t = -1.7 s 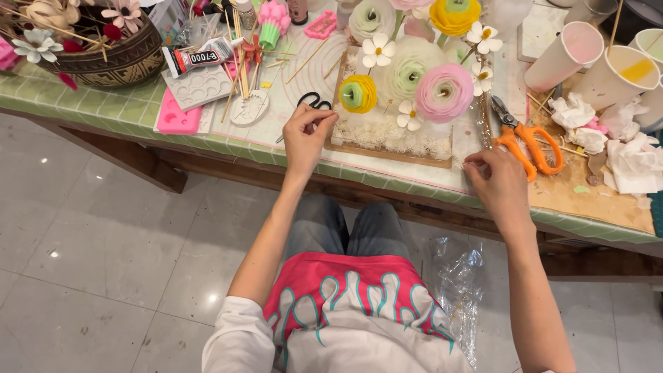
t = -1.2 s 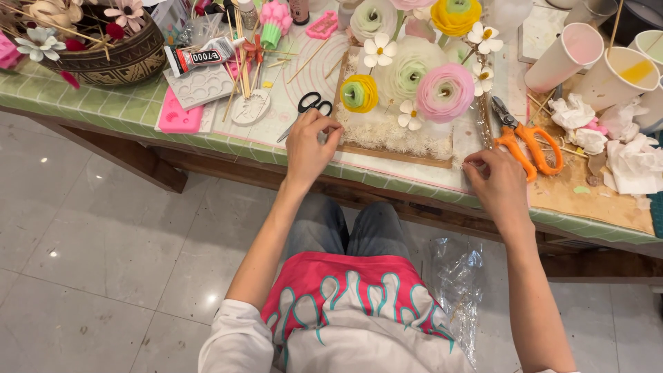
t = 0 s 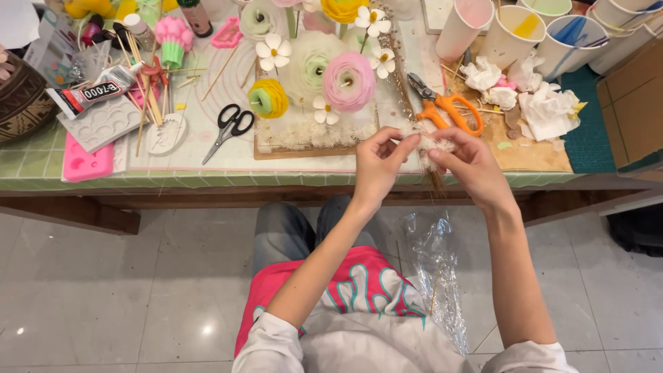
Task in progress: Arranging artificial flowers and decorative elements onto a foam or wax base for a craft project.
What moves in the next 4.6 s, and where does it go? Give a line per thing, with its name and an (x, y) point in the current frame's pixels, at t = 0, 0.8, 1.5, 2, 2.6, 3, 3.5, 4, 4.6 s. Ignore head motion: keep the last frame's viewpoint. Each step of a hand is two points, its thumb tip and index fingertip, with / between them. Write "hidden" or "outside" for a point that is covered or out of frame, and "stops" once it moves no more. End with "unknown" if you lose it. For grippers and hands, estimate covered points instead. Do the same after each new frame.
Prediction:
orange-handled shears: (443, 106) (443, 106) (443, 106) (439, 107) (477, 102) (462, 188) (453, 185) (449, 181) (445, 177)
small white moss tuft: hidden hidden (390, 141) (371, 137) (385, 133) stops
left hand: (415, 139)/(412, 143) (402, 137)/(401, 148) (404, 141)/(392, 147) (383, 140)/(372, 159) (390, 138)/(385, 157) (393, 134)/(391, 152) stops
right hand: (434, 152)/(430, 136) (414, 145)/(419, 128) (414, 151)/(419, 142) (451, 121)/(461, 102) (469, 134)/(469, 98) (487, 157)/(428, 195) (465, 154)/(420, 193) (462, 147)/(421, 186) (459, 145)/(421, 184)

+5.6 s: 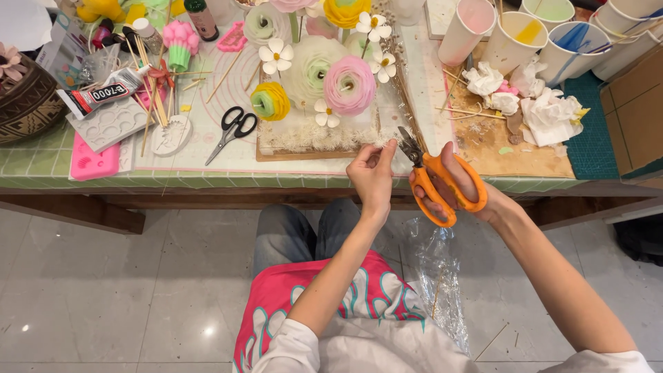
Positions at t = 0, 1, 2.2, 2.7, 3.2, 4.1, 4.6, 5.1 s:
orange-handled shears: (437, 178) (440, 126) stops
small white moss tuft: (383, 141) (372, 139) (374, 110) (373, 111) hidden hidden hidden hidden
left hand: (392, 142)/(391, 154) (381, 143)/(373, 155) (339, 157)/(339, 149) (340, 158)/(340, 150) (337, 158)/(338, 150) (337, 159)/(338, 151) (351, 132)/(350, 120) (341, 154)/(341, 142)
right hand: (457, 144)/(413, 185) (404, 143)/(404, 131) (366, 109)/(367, 98) (366, 113)/(364, 102) (362, 112)/(361, 102) (372, 123)/(374, 110) (423, 96)/(419, 92) (357, 118)/(358, 104)

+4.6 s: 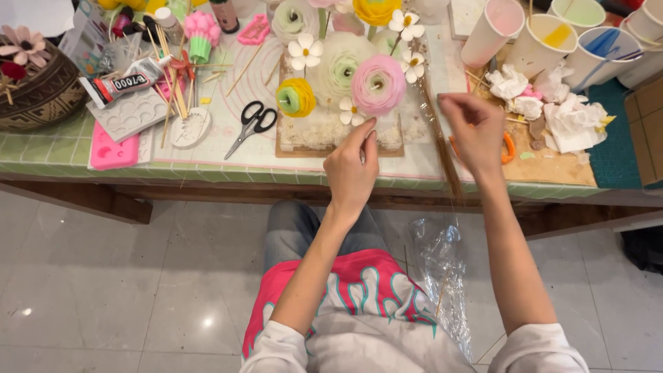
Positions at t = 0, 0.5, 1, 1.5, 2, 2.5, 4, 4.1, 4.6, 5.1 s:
small white moss tuft: hidden hidden (424, 122) (425, 123) (435, 149) (444, 147) (391, 114) (392, 114) (391, 116) hidden
left hand: (372, 134)/(372, 121) (360, 155)/(361, 144) (354, 157)/(356, 145) (371, 160)/(371, 149) (428, 149)/(425, 143) (435, 145)/(434, 141) (376, 158)/(378, 148) (378, 159)/(379, 149) (382, 159)/(384, 149) (372, 153)/(374, 144)
right hand: (446, 100)/(442, 95) (377, 119)/(379, 105) (435, 119)/(431, 110) (434, 129)/(432, 124) (438, 160)/(435, 143) (442, 160)/(438, 154) (394, 115)/(396, 113) (393, 115)/(396, 113) (393, 116)/(396, 118) (409, 113)/(408, 101)

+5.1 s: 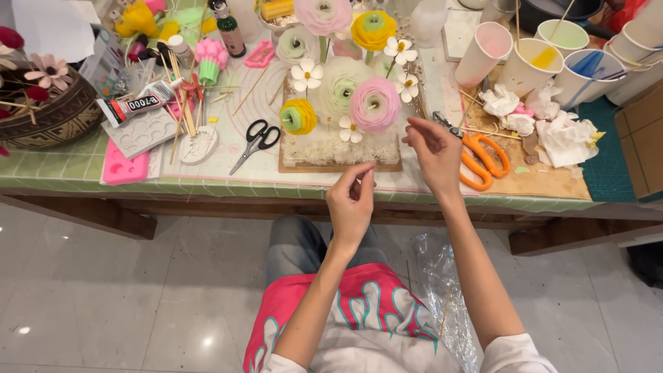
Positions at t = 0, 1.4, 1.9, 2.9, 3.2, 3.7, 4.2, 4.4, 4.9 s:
orange-handled shears: (473, 152) (476, 151) (629, 191) (662, 200) (613, 194) (483, 165) (489, 167) (498, 168) (527, 193)
dried flower bunch in clear sleeve: (422, 109) (422, 109) (422, 109) (422, 109) (422, 109) (430, 102) (448, 103) (456, 99) (502, 79)
left hand: (371, 173)/(373, 163) (291, 207)/(289, 194) (257, 205)/(255, 196) (520, 176)/(524, 164) (483, 143)/(458, 152) (440, 141)/(440, 121) (449, 136)/(443, 123) (440, 102)/(422, 101) (494, 105)/(493, 87)
right hand: (406, 134)/(406, 123) (486, 158)/(497, 130) (608, 177)/(627, 171) (623, 184)/(658, 174) (580, 171)/(602, 173) (459, 162)/(468, 150) (458, 164)/(472, 145) (466, 167)/(481, 150) (493, 191)/(503, 168)

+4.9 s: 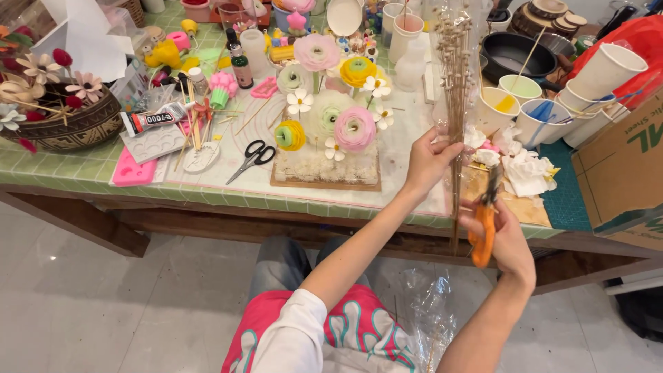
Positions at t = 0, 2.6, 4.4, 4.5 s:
orange-handled shears: (485, 220) (498, 222) (511, 220) (511, 221)
dried flower bunch in clear sleeve: (457, 119) (464, 135) (478, 124) (477, 123)
left hand: (460, 144)/(460, 129) outside outside outside
right hand: (461, 221)/(470, 201) (474, 223)/(486, 205) (483, 223)/(497, 203) (483, 223)/(497, 204)

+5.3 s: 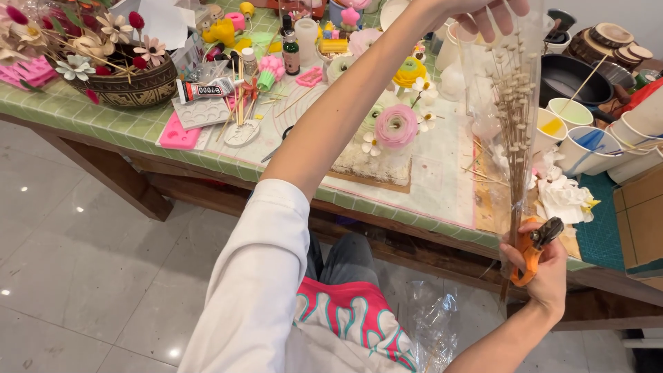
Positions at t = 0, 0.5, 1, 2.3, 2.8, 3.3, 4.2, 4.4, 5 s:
dried flower bunch in clear sleeve: (517, 145) (517, 145) (516, 145) (522, 145) (511, 154) (564, 149) (557, 162) (558, 178) (527, 206)
right hand: (503, 247)/(521, 230) (502, 247)/(520, 230) (501, 247)/(520, 231) (507, 255)/(526, 238) (502, 255)/(521, 237) (505, 236)/(528, 228) (499, 233)/(527, 221) (502, 238)/(527, 228) (497, 236)/(521, 231)

